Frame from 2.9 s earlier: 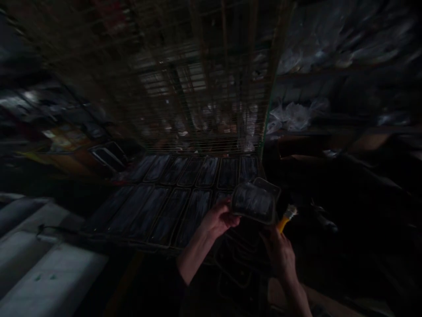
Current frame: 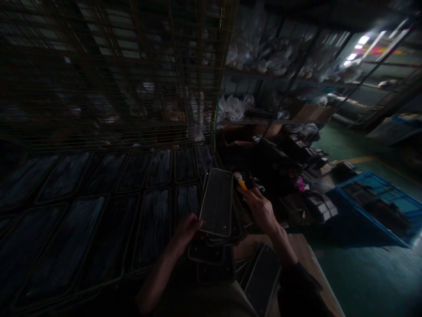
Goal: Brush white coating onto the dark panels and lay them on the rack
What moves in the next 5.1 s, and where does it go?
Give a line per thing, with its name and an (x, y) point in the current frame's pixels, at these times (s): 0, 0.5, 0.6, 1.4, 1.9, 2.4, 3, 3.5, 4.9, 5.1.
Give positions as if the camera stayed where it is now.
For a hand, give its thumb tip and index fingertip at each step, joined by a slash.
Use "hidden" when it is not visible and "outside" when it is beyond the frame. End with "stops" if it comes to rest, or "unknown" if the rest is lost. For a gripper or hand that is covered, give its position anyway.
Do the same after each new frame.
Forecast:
yellow-handled brush: (242, 185) (233, 181) (231, 183) (222, 204) (216, 179) (214, 227) (228, 176) (225, 189) (231, 185) (233, 217)
left hand: (204, 219)/(198, 225) (205, 228)/(200, 226) stops
right hand: (247, 198)/(239, 190) (233, 184)/(231, 181) (232, 188)/(229, 185) (229, 194)/(227, 198) (221, 181)/(218, 179) (228, 218)/(222, 222) (233, 181)/(229, 178) (233, 191)/(228, 191) (240, 189)/(236, 187) (245, 211)/(238, 211)

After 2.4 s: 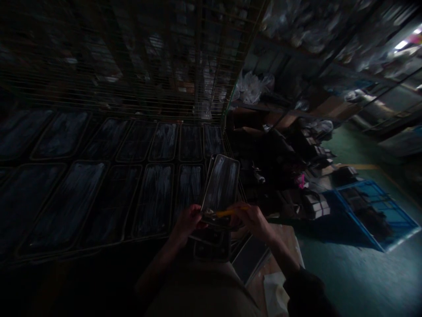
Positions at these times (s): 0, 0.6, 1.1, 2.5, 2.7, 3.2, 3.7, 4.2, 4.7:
yellow-handled brush: (221, 214) (240, 164) (236, 177) (242, 174) (240, 207) (254, 180) (248, 169) (249, 218) (267, 189)
dark rectangular panel: (221, 189) (221, 190) (222, 189) (224, 189) (224, 189) (226, 190) (225, 190) (227, 189) (232, 191)
left hand: (206, 213)/(204, 211) (206, 213)/(202, 209) (207, 213)/(204, 210) (209, 212)/(205, 208) (210, 213)/(205, 209) (212, 211)/(206, 207) (211, 211)/(205, 207) (213, 211)/(206, 208) (217, 211)/(213, 206)
right hand: (237, 208)/(229, 210) (245, 169)/(241, 166) (245, 181)/(239, 180) (251, 180)/(246, 177) (254, 203)/(246, 201) (265, 183)/(258, 180) (253, 177)/(248, 173) (261, 224)/(254, 221) (274, 205)/(269, 196)

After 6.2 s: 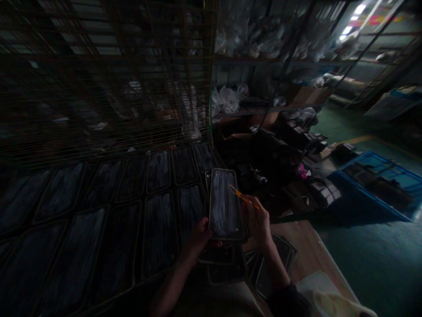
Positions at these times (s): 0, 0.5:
yellow-handled brush: (239, 195) (244, 219)
right hand: (248, 201)/(241, 197) (259, 214)/(253, 217)

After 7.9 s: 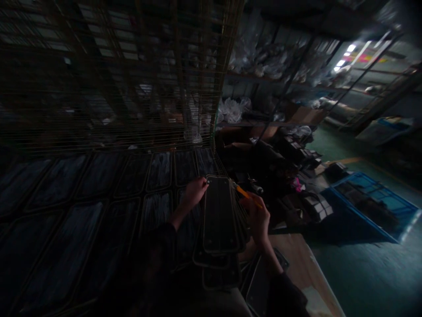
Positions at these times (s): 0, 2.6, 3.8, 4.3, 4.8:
yellow-handled brush: (242, 192) (236, 200) (237, 237) (232, 187) (222, 187)
left hand: (208, 185)/(206, 184) (141, 310)/(138, 311) (206, 242)/(201, 249) stops
right hand: (250, 199)/(247, 194) (244, 210)/(242, 201) (246, 239)/(238, 237) (235, 186)/(233, 184) (226, 188)/(223, 188)

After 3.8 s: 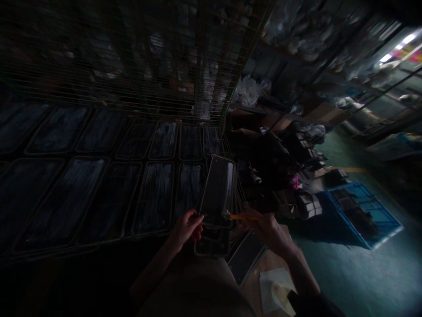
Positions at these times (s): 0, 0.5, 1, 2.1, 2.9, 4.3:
yellow-handled brush: (239, 217) (240, 169) (231, 167) (238, 174) (237, 204) (239, 185)
right hand: (248, 220)/(239, 217) (245, 168)/(241, 166) (235, 168)/(231, 168) (246, 174)/(242, 173) (246, 202)/(239, 202) (248, 184)/(242, 182)

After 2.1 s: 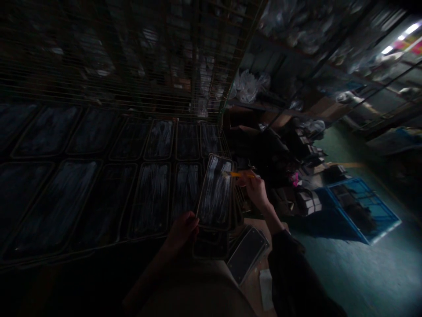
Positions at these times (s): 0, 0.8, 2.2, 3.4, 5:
yellow-handled brush: (236, 174) (234, 207) (237, 186) hidden hidden
dark rectangular panel: (216, 191) (216, 191) (222, 193) (229, 185) (122, 130)
left hand: (200, 218)/(196, 223) (200, 219)/(197, 222) (204, 221)/(200, 220) (206, 202)/(205, 200) (114, 144)/(112, 146)
right hand: (244, 175)/(240, 174) (244, 205)/(236, 205) (246, 185)/(240, 183) (241, 208)/(239, 199) unknown

